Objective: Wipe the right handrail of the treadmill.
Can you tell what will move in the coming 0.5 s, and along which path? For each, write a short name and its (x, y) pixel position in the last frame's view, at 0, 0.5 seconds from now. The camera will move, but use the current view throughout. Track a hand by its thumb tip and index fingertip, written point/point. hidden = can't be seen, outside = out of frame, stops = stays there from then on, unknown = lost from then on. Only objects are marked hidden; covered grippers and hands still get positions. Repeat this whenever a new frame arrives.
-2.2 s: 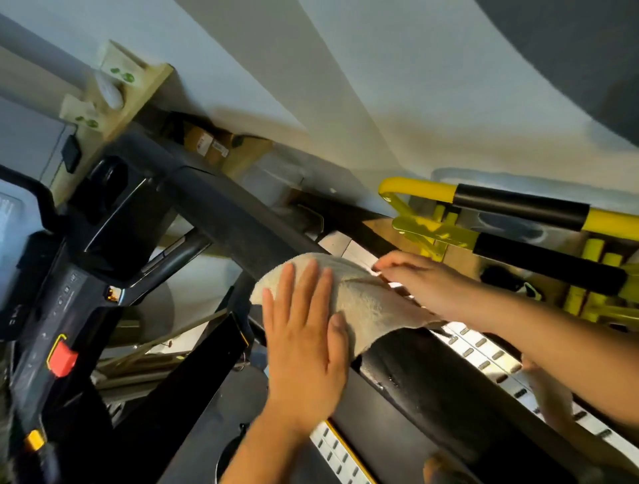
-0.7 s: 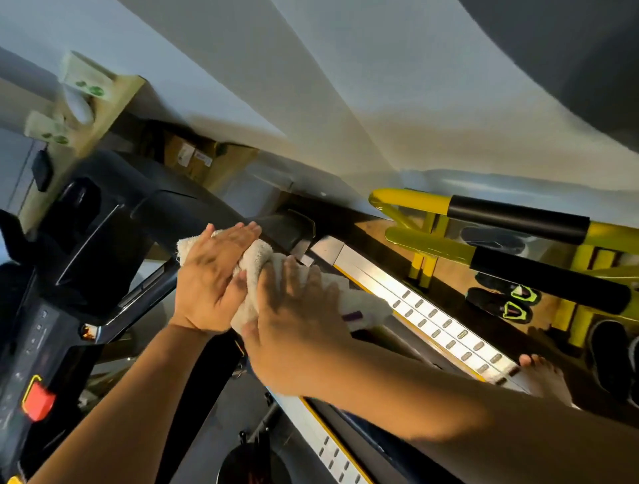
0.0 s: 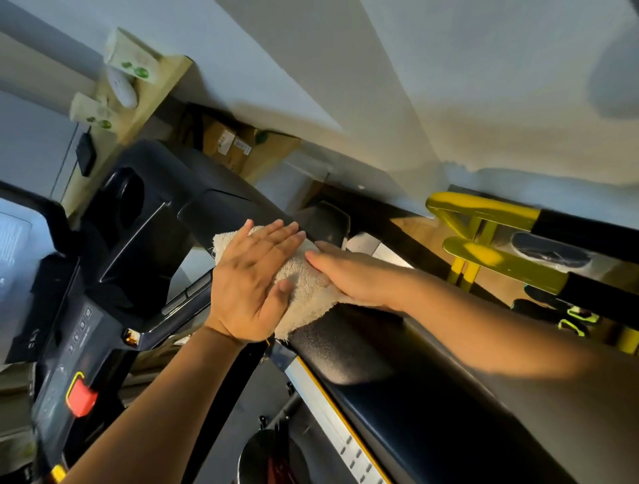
off-white towel: (290, 279) (298, 266)
left hand: (290, 264)/(298, 233) (273, 261)/(280, 229)
right hand: (294, 262)/(297, 256) (285, 276)/(284, 246)

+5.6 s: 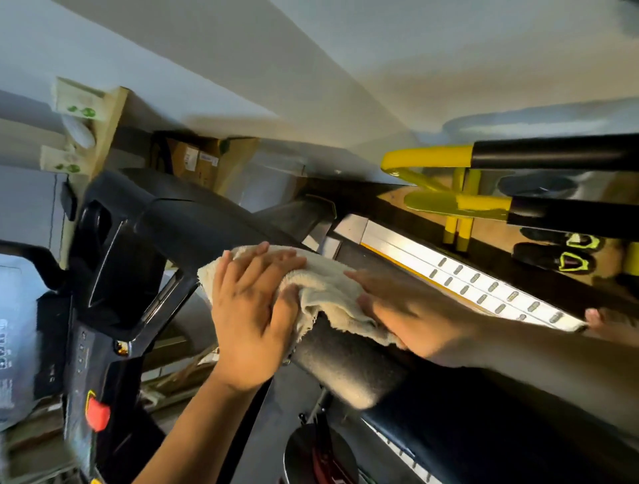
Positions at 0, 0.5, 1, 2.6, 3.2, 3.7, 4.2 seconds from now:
off-white towel: (305, 287) (298, 281) (308, 285) (421, 354) (404, 369) (402, 358) (406, 370)
left hand: (288, 280)/(303, 262) (288, 277)/(298, 256) (288, 274)/(290, 255) (453, 363)/(428, 312) (371, 344)/(384, 293) (380, 343)/(386, 296) (396, 343)/(396, 305)

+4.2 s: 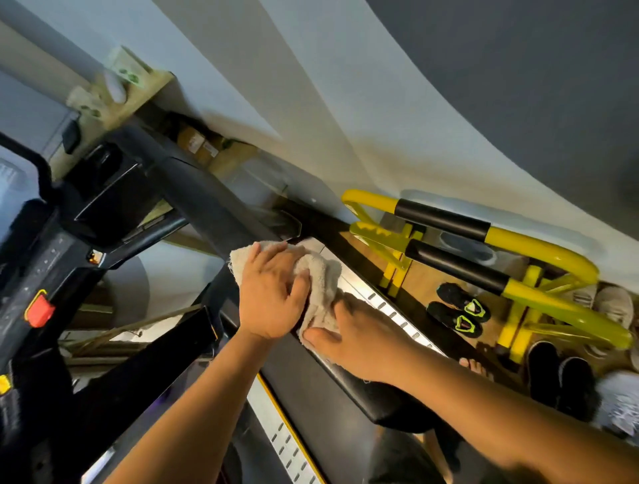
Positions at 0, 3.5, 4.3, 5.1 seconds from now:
off-white towel: (305, 284) (224, 292) (253, 285) (254, 269)
left hand: (304, 265)/(312, 255) (253, 325)/(265, 302) (267, 277)/(267, 270) (273, 282)/(279, 269)
right hand: (304, 331)/(323, 305) (232, 299)/(208, 263) (233, 307)/(228, 281) (252, 290)/(234, 274)

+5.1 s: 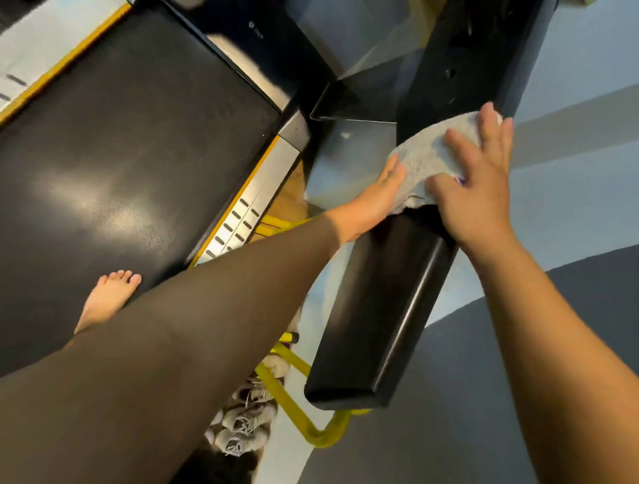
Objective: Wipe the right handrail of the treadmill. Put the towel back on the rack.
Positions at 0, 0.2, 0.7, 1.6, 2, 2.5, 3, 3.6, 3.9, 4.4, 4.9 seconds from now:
off-white towel: (434, 160) (408, 199) (375, 301) (433, 277) (479, 148) (519, 68) outside outside outside hidden hidden
left hand: (400, 174)/(393, 169) (387, 205)/(374, 209) (345, 307)/(348, 311) (432, 325)/(463, 277) (493, 177)/(513, 142) (539, 89)/(541, 80) outside unknown
right hand: (437, 174)/(445, 135) (423, 213)/(448, 159) (371, 336)/(415, 278) (436, 298)/(469, 272) (481, 171)/(501, 158) (529, 94)/(524, 94) unknown

